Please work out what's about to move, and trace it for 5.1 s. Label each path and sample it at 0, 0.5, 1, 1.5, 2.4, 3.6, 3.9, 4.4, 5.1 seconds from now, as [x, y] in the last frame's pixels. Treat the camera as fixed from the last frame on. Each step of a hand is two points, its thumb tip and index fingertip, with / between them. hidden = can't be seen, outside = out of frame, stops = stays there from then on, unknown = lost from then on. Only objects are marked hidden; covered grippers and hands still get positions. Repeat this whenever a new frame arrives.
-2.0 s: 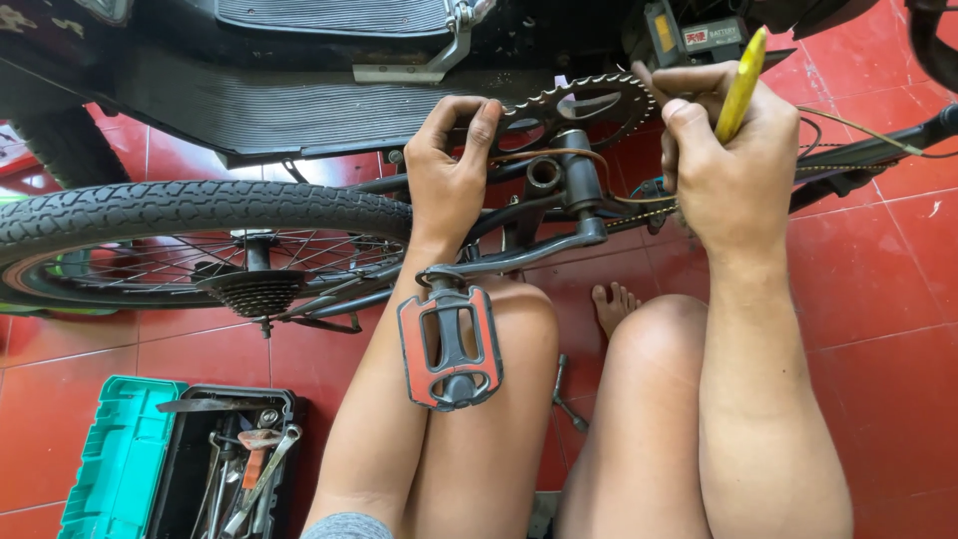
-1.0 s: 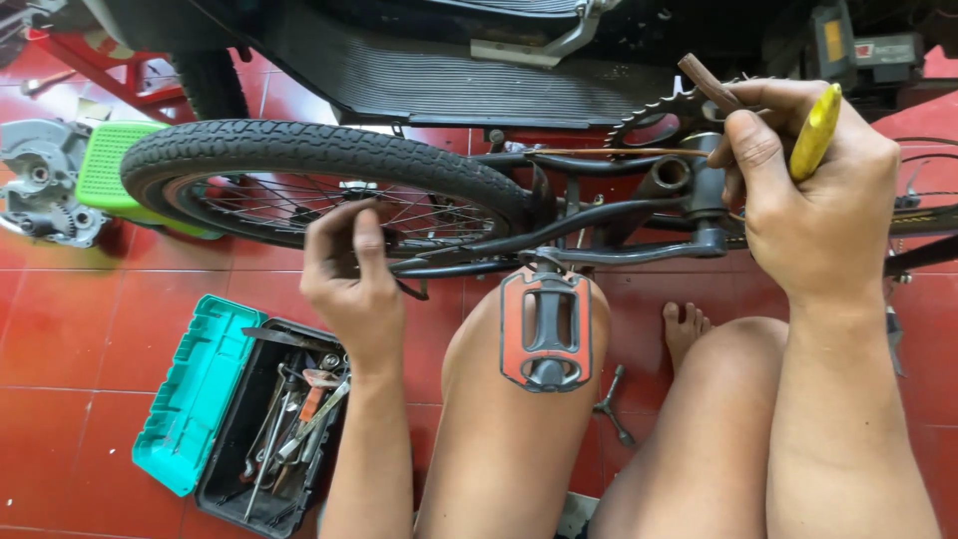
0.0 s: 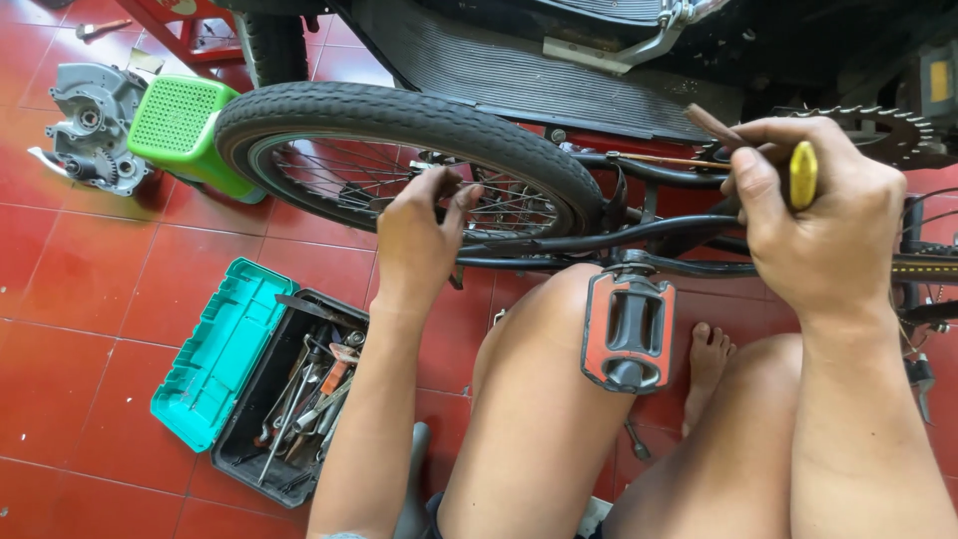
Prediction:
yellow-handled paintbrush: [802, 183] [795, 187] outside outside outside outside outside outside outside
brown folded sandpaper strip: [717, 129] [733, 136] outside outside outside outside outside outside hidden
left hand: [475, 192]/[458, 178] [529, 204]/[519, 181] outside outside outside outside outside outside outside
right hand: [751, 156]/[750, 134] [760, 169]/[764, 144] outside outside outside outside outside outside outside

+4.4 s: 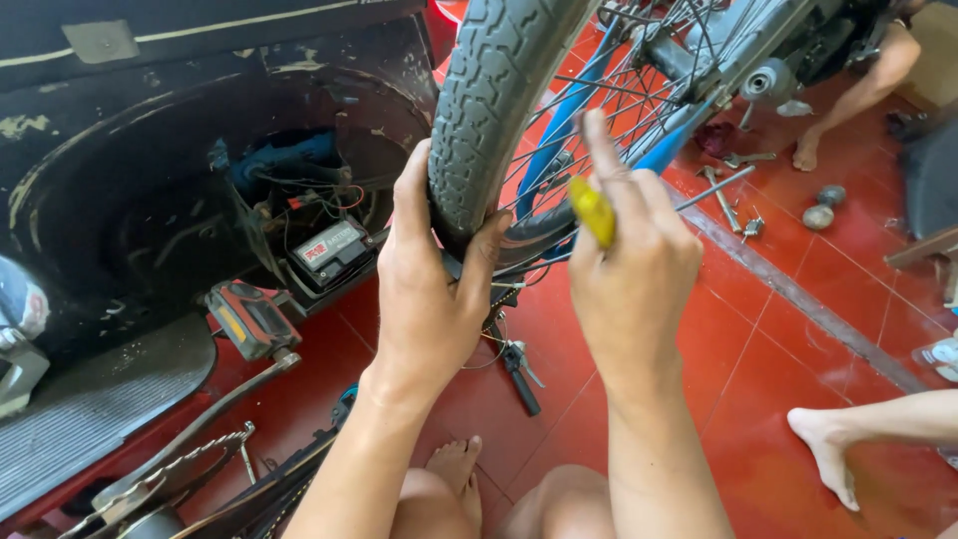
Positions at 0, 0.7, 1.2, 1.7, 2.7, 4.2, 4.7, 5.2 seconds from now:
yellow-handled paintbrush: [596, 217] [551, 263] [564, 249] [620, 194] [720, 340] [740, 183] [639, 223] [653, 212]
brown folded sandpaper strip: [582, 129] hidden hidden [609, 121] [605, 286] hidden hidden hidden
bicycle front wheel in blue fork: [606, 82] [592, 81] [597, 84] [593, 86] [633, 102] [612, 104] [628, 112] [608, 106]
left hand: [501, 227]/[431, 143] [499, 228]/[434, 145] [496, 229]/[435, 144] [493, 226]/[430, 144] [587, 286]/[552, 195] [480, 222]/[430, 179] [504, 204]/[444, 142] [494, 233]/[429, 174]
right hand: [588, 212]/[580, 123] [557, 230]/[536, 145] [563, 231]/[550, 143] [606, 197]/[602, 105] [641, 316]/[652, 272] [702, 187]/[729, 146] [607, 226]/[616, 197] [614, 215]/[628, 184]

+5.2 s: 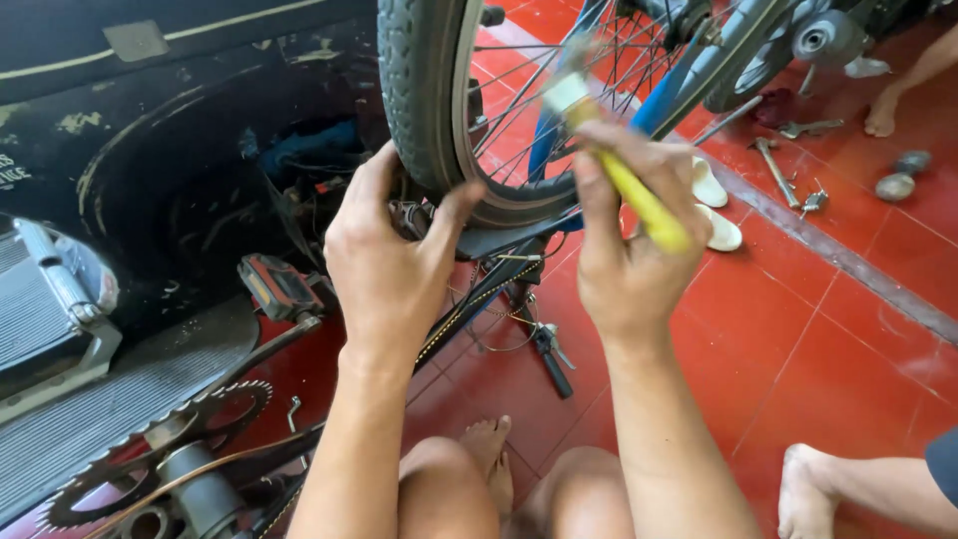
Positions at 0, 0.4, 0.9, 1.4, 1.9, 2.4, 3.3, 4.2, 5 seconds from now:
yellow-handled paintbrush: [614, 162] [584, 182] [711, 219] [605, 252] [534, 196] [552, 188] [549, 180] [749, 237] [622, 282]
brown folded sandpaper strip: hidden hidden [327, 234] [425, 165] [505, 109] [521, 106] hidden [694, 151] [531, 246]
left hand: [473, 197]/[409, 145] [474, 215]/[430, 190] [375, 209]/[383, 176] [480, 230]/[448, 166] [436, 190]/[370, 125] [451, 196]/[382, 131] [463, 207]/[395, 142] [452, 198]/[384, 139] [525, 239]/[499, 207]
right hand: [577, 168]/[586, 136] [573, 174]/[577, 150] [691, 192]/[670, 187] [527, 253]/[519, 216] [519, 176]/[520, 102] [523, 173]/[515, 100] [557, 174]/[548, 81] [714, 187]/[689, 169] [542, 259]/[537, 232]

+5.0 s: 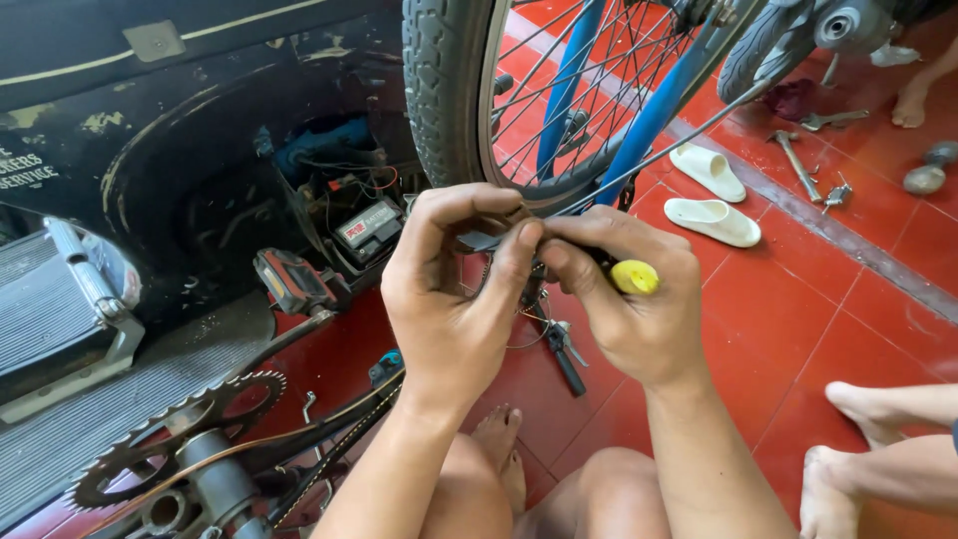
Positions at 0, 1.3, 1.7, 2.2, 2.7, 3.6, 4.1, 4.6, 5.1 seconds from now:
yellow-handled paintbrush: [629, 277] [606, 145] [572, 173] [641, 224] [742, 213] [792, 246] [730, 248] [734, 249] [707, 167]
brown folded sandpaper strip: [536, 240] hidden hidden hidden [699, 127] [765, 147] [654, 171] [411, 207] hidden
bicycle front wheel in blue fork: [584, 67] [550, 70] [533, 61] [549, 68] [594, 74] [594, 74] [594, 74] [594, 74] [586, 72]
left hand: [530, 232]/[503, 200] [487, 207]/[418, 136] [482, 206]/[421, 132] [488, 214]/[421, 140] [486, 211]/[404, 154] [611, 206]/[514, 124] [640, 213]/[638, 161] [432, 209]/[404, 177] [463, 194]/[423, 157]
right hand: [548, 253]/[543, 226] [596, 122]/[573, 68] [565, 141]/[545, 88] [612, 181]/[600, 122] [701, 159]/[708, 111] [765, 181]/[767, 148] [666, 200]/[675, 172] [827, 203]/[717, 176] [689, 176]/[715, 142]

